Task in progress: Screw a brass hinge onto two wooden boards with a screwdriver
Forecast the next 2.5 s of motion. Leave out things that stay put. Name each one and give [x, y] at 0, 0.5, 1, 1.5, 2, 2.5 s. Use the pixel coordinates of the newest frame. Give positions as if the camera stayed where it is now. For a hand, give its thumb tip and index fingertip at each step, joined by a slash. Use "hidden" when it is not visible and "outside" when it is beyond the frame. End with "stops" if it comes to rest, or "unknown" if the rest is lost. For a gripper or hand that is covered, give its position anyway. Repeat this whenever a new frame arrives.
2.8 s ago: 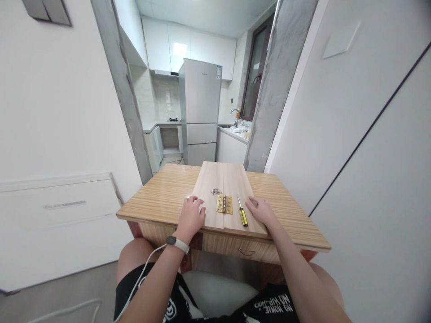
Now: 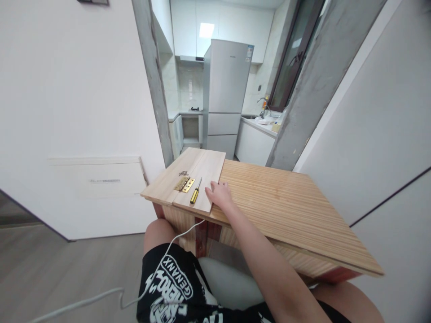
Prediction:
light wooden board: [181, 170] [181, 170] [178, 170] [179, 170] [184, 170] [199, 175]
light wooden board: [205, 175] [205, 175] [205, 174] [205, 175] [209, 175] [226, 180]
right hand: [206, 188]/[211, 186] [204, 188]/[211, 185] [203, 189]/[211, 185] [203, 190]/[211, 185] [208, 191]/[215, 187] [230, 197]/[235, 189]

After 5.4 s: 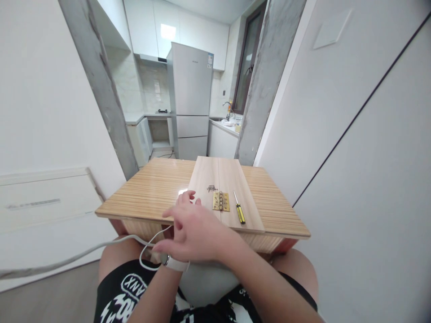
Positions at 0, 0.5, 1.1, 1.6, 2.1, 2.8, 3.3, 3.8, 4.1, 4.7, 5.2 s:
brass hinge: [221, 201] [221, 201] [220, 201] [221, 202] [221, 195] [221, 176] [222, 175] [222, 173] [223, 177] stops
left hand: [199, 201]/[198, 194] [215, 194]/[216, 193] [219, 196]/[215, 189] [217, 199]/[216, 197] [221, 196]/[217, 195] [217, 177]/[215, 177] [217, 175]/[216, 173] [218, 177]/[220, 175] [217, 177]/[215, 173] [218, 174]/[221, 176] [221, 175]/[224, 177]

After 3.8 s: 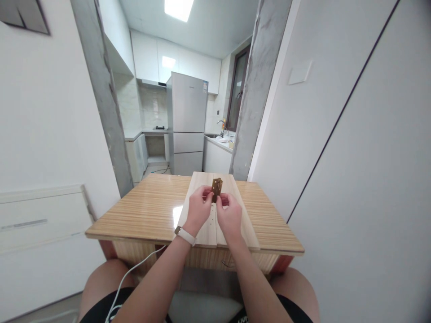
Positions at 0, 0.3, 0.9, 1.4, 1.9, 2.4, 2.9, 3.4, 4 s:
brass hinge: [216, 189] [217, 193] [214, 194] [214, 193] [211, 193] [220, 195] [218, 196] [219, 197] [217, 203]
left hand: [213, 193]/[214, 192] [212, 193]/[209, 190] [213, 191]/[215, 193] [215, 191]/[218, 193] [214, 190]/[217, 195] [214, 193]/[212, 190] [216, 198]/[216, 197] [215, 198]/[214, 198] [211, 202]/[212, 201]
right hand: [219, 197]/[218, 198] [223, 196]/[223, 197] [220, 200]/[219, 198] [220, 200]/[219, 203] [211, 205]/[212, 197] [223, 197]/[217, 198] [221, 196]/[222, 197] [225, 198]/[224, 198] [228, 203]/[222, 203]

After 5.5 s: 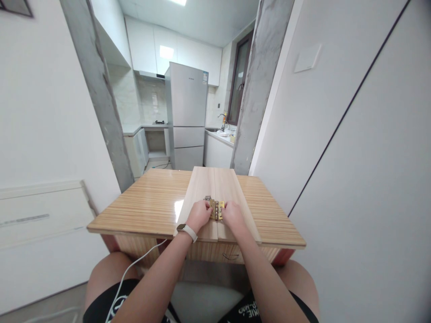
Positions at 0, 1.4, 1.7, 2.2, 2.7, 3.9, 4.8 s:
left hand: [211, 209]/[212, 211] [213, 218]/[215, 215] [214, 218]/[215, 215] [213, 218]/[214, 217] [214, 219]/[214, 216] [212, 220]/[214, 205] [207, 220]/[214, 205]
right hand: [225, 208]/[223, 210] [222, 220]/[220, 218] [222, 220]/[220, 218] [222, 221]/[220, 219] [222, 221]/[220, 219] [224, 221]/[222, 210] [225, 222]/[221, 209]

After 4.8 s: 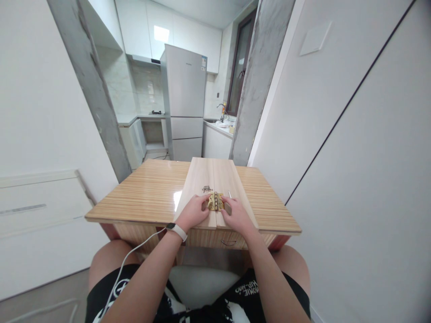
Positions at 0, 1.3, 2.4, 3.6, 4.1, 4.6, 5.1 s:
left hand: [206, 209]/[213, 195] [202, 193]/[204, 190] [208, 187]/[210, 189] [210, 192]/[215, 191] stops

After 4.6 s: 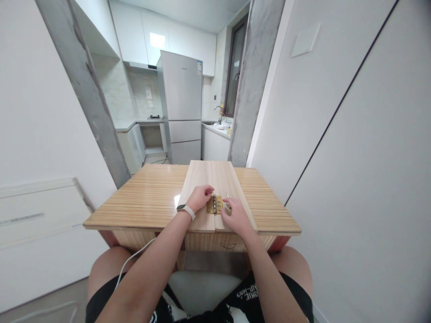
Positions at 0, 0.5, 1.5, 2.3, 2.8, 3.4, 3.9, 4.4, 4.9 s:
yellow and black screwdriver: [229, 207] [229, 207] [228, 211] [224, 180] [207, 175] stops
left hand: [209, 195]/[215, 192] [209, 195]/[213, 193] [211, 195]/[214, 193] [210, 196]/[213, 193] [210, 195]/[213, 194] [210, 196]/[213, 195] [210, 196]/[213, 195] [204, 193]/[209, 186] [212, 211]/[210, 195]
right hand: [222, 210]/[220, 202] [219, 212]/[216, 209] [222, 209]/[221, 203] [234, 176]/[238, 170] [215, 172]/[218, 164] [209, 174]/[210, 165] stops

